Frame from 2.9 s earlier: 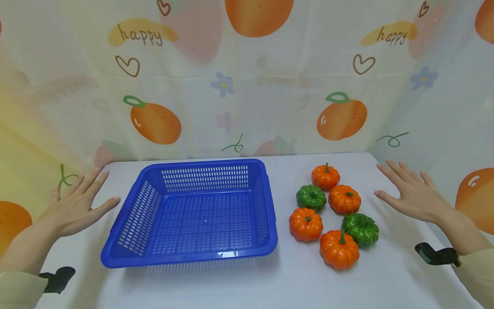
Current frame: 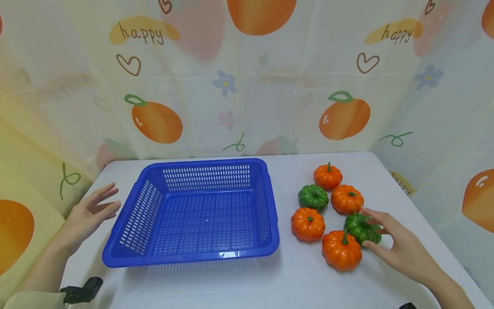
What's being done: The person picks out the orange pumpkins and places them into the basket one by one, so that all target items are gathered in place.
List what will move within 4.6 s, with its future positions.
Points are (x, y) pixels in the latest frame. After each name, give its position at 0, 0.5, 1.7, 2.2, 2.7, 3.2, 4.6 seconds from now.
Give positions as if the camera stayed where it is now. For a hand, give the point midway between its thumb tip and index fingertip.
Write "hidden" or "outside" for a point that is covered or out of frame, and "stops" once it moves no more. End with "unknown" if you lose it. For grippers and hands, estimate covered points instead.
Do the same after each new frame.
orange toy pumpkin: (342, 251) (342, 251) (342, 251) (341, 251) (340, 251) (341, 252) (342, 227)
left hand: (115, 192) (119, 198) (125, 201) stops
right hand: (357, 227) (358, 239) (339, 246) (333, 245) (333, 247) (334, 248) (336, 226)

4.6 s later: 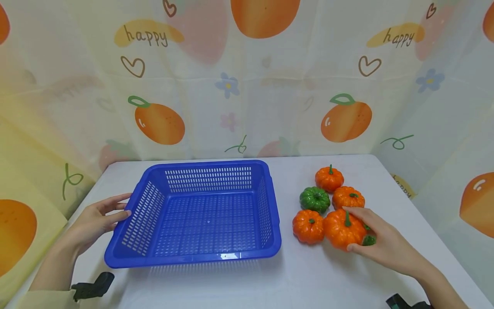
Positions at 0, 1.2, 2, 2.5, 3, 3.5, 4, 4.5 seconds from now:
orange toy pumpkin: (344, 229) (325, 201) (303, 187) (283, 185) (263, 185) (246, 183) (230, 183) (215, 183)
right hand: (338, 228) (320, 200) (298, 185) (278, 183) (257, 182) (240, 180) (224, 181) (209, 181)

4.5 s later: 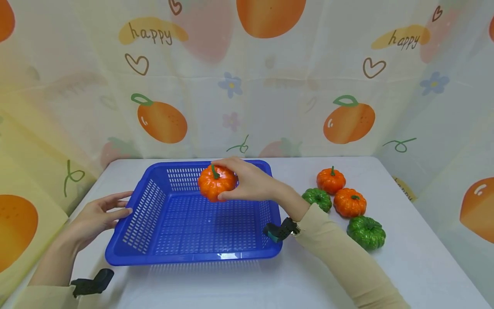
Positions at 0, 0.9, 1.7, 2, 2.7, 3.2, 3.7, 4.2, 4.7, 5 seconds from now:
orange toy pumpkin: (217, 183) (194, 190) (191, 190) (189, 193) (191, 199) (187, 202) stops
right hand: (211, 180) (189, 187) (186, 187) (184, 189) (185, 195) (182, 199) (180, 198) (180, 197) (179, 193) (180, 190)

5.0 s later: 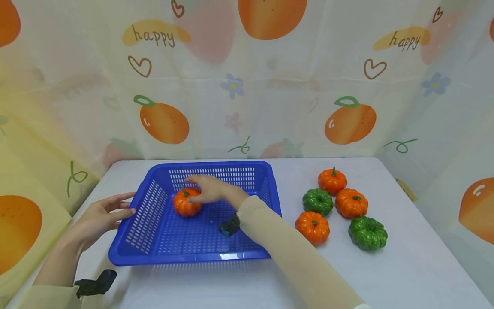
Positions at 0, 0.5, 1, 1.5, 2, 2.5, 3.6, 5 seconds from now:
right hand: (182, 190) (187, 186) (188, 181) (196, 172) (209, 171) (228, 175) (271, 196) (305, 214)

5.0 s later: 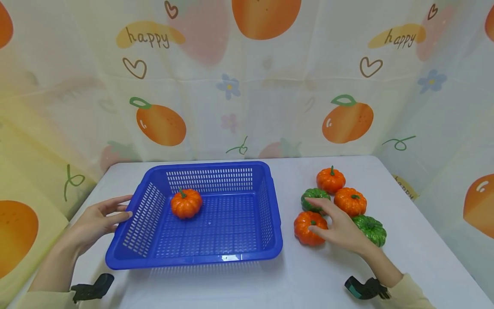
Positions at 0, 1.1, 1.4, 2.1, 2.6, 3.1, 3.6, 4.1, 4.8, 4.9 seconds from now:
orange toy pumpkin: (310, 228) (310, 228) (311, 228) (309, 229) (309, 228) (309, 226) (309, 220) (309, 213) (308, 203) (307, 202)
right hand: (303, 214) (307, 221) (305, 222) (303, 224) (304, 225) (303, 222) (304, 218) (304, 210) (304, 202) (303, 201)

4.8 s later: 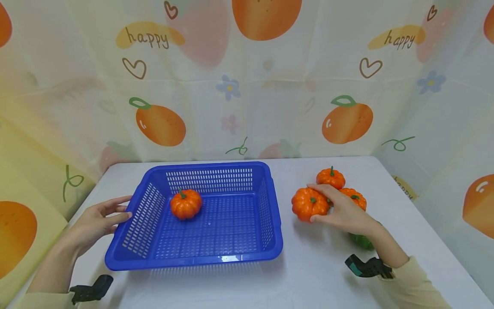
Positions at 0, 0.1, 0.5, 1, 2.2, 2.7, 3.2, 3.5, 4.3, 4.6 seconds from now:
orange toy pumpkin: (310, 204) (309, 203) (306, 198) (302, 192) (274, 179) (259, 177) (247, 177) (240, 178) (228, 182) (224, 186)
right hand: (304, 203) (303, 201) (300, 196) (296, 190) (267, 175) (252, 176) (239, 174) (233, 174) (221, 179) (217, 183)

